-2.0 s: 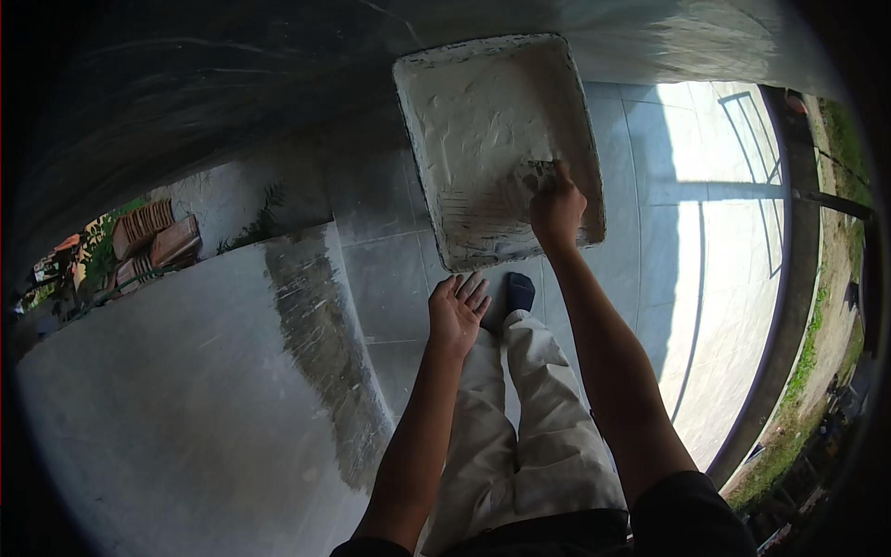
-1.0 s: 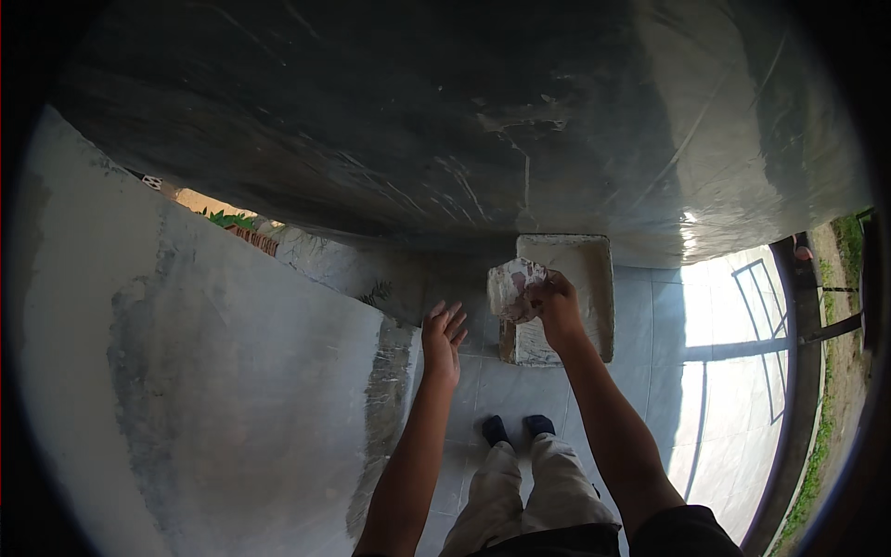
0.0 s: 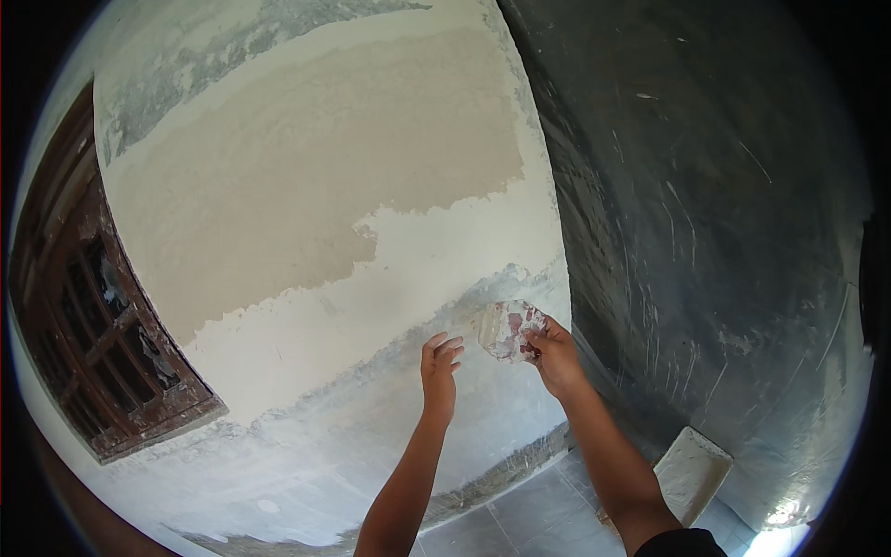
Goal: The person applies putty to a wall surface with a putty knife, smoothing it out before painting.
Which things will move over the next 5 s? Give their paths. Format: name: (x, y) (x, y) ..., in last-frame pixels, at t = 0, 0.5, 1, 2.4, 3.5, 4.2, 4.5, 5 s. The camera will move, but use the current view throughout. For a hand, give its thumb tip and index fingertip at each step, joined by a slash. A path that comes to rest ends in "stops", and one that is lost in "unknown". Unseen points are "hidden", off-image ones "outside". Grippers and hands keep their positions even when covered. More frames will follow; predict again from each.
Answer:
putty-covered reddish flat scraper (putty knife): (511, 330) (430, 273) (382, 240) (382, 227) (392, 207) (347, 246) (359, 241) (374, 225)
left hand: (448, 347)/(447, 334) (364, 311)/(360, 289) (340, 291)/(342, 274) (347, 288)/(342, 274) (342, 288)/(333, 273) (343, 290)/(332, 277) (340, 289)/(330, 278) (330, 290)/(312, 274)
right hand: (525, 332)/(519, 315) (440, 277)/(434, 262) (397, 260)/(386, 235) (391, 229)/(378, 201) (400, 209)/(393, 176) (377, 232)/(369, 201) (370, 249)/(353, 221) (381, 232)/(374, 198)

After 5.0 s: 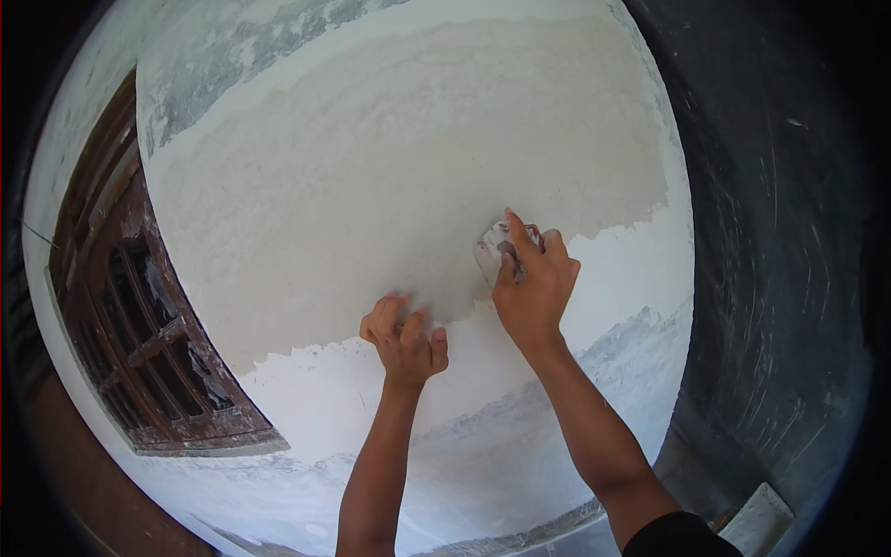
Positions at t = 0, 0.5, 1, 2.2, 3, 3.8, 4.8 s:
putty-covered reddish flat scraper (putty knife): (504, 251) (460, 279) (548, 244) (551, 232) (542, 261) (514, 289) (563, 253)
right hand: (510, 260)/(506, 216) (483, 280)/(474, 235) (545, 257)/(543, 213) (554, 243)/(555, 197) (559, 275)/(558, 255) (522, 319)/(520, 315) (568, 274)/(581, 237)

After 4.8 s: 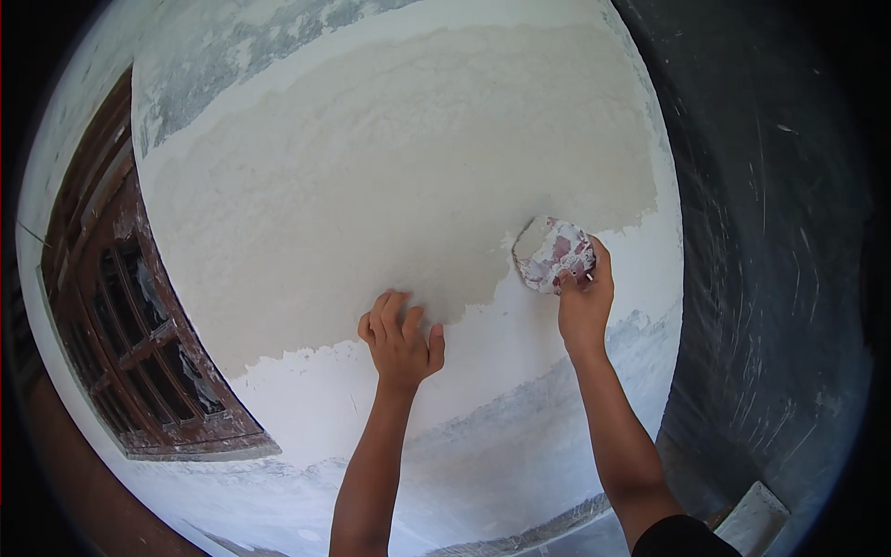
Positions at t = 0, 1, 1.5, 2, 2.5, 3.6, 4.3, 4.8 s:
putty-covered reddish flat scraper (putty knife): (553, 256) (508, 240) (510, 238) (508, 245) (495, 256) (476, 282) (532, 244) (483, 272)
right hand: (558, 277)/(570, 241) (518, 242)/(499, 215) (520, 242)/(502, 213) (522, 242)/(510, 209) (515, 248)/(520, 207) (498, 271)/(499, 234) (522, 251)/(523, 217) (513, 257)/(511, 223)

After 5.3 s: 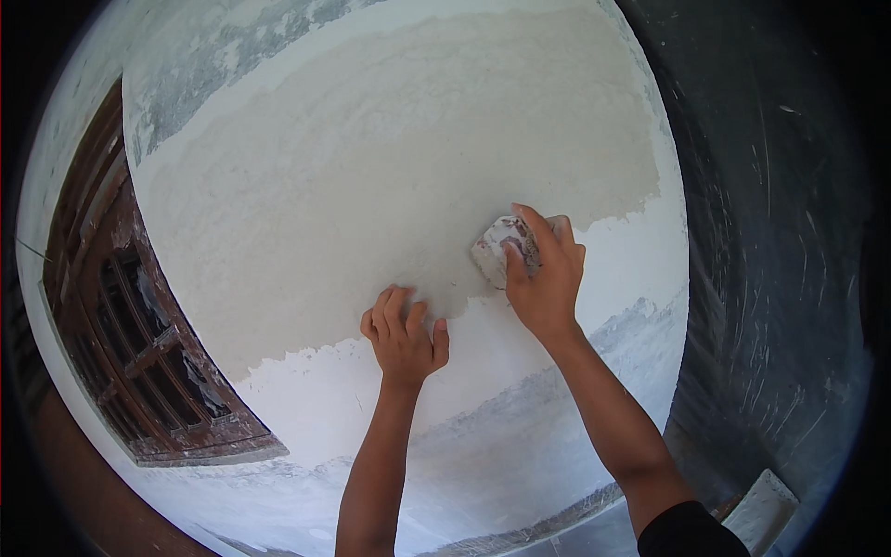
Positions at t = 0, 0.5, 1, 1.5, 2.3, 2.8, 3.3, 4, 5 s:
putty-covered reddish flat scraper (putty knife): (505, 251) (524, 258) (500, 267) (474, 290) (690, 319) (828, 364) (824, 460) (764, 548) outside
left hand: (435, 318)/(420, 301) (434, 318)/(417, 299) (436, 322)/(417, 304) (440, 322)/(421, 303) (617, 346)/(609, 325) (789, 376)/(787, 357) (796, 466)/(802, 454) (710, 555)/(719, 544) outside
right hand: (521, 247)/(524, 209) (520, 264)/(526, 229) (496, 275)/(496, 242) (486, 288)/(489, 252) (711, 316)/(721, 276) (842, 366)/(851, 328) unknown

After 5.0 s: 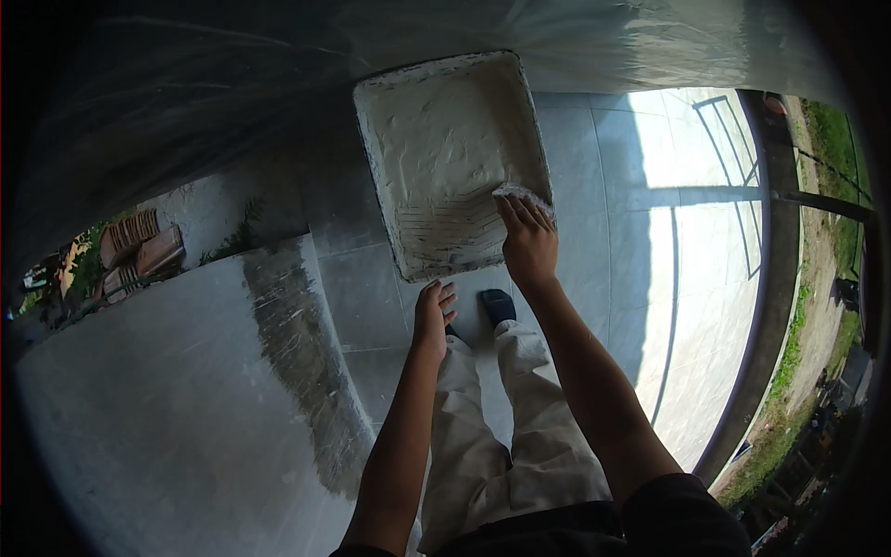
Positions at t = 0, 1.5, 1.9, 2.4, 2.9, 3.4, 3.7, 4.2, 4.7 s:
putty-covered reddish flat scraper (putty knife): (523, 202) (498, 204) (471, 208) (452, 214) (405, 193) (155, 294) (75, 461) hidden hidden
left hand: (436, 281)/(442, 279) (397, 270)/(393, 263) (399, 267)/(390, 260) (393, 269)/(382, 259) (337, 261)/(311, 239) (146, 397)/(129, 356) (114, 503)/(92, 476) unknown
right hand: (514, 222)/(502, 196) (514, 195)/(515, 180) (488, 199)/(490, 185) (465, 207)/(466, 195) (429, 187)/(417, 163) (172, 278)/(145, 254) (77, 460)/(56, 441) unknown

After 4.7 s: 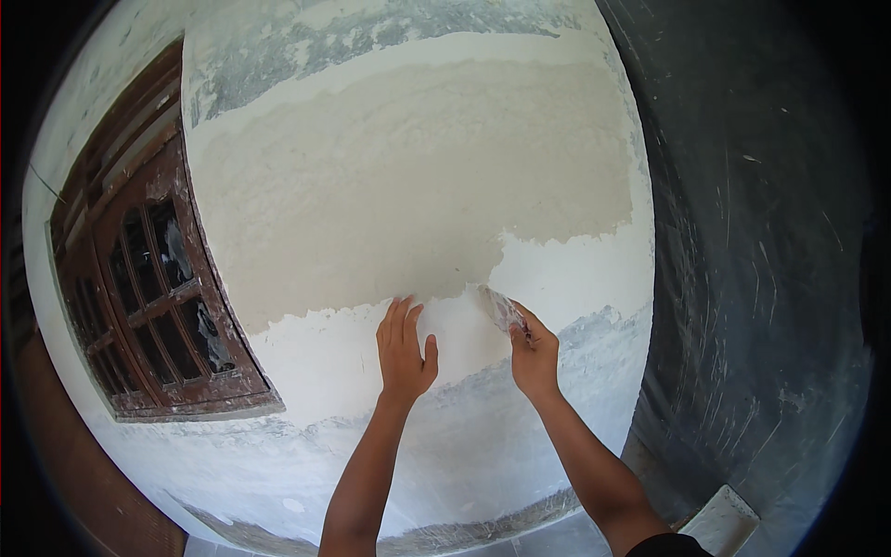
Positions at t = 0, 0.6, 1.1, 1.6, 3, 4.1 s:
putty-covered reddish flat scraper (putty knife): (504, 315) (466, 308) (460, 331) (461, 297) (485, 267) (511, 260)
left hand: (429, 337)/(420, 307) (409, 306)/(408, 287) (410, 309)/(405, 292) (411, 298)/(407, 282) stops
right hand: (513, 327)/(509, 303) (472, 344)/(455, 316) (456, 354)/(446, 333) (469, 297)/(464, 264) (486, 272)/(483, 239) (501, 268)/(502, 235)

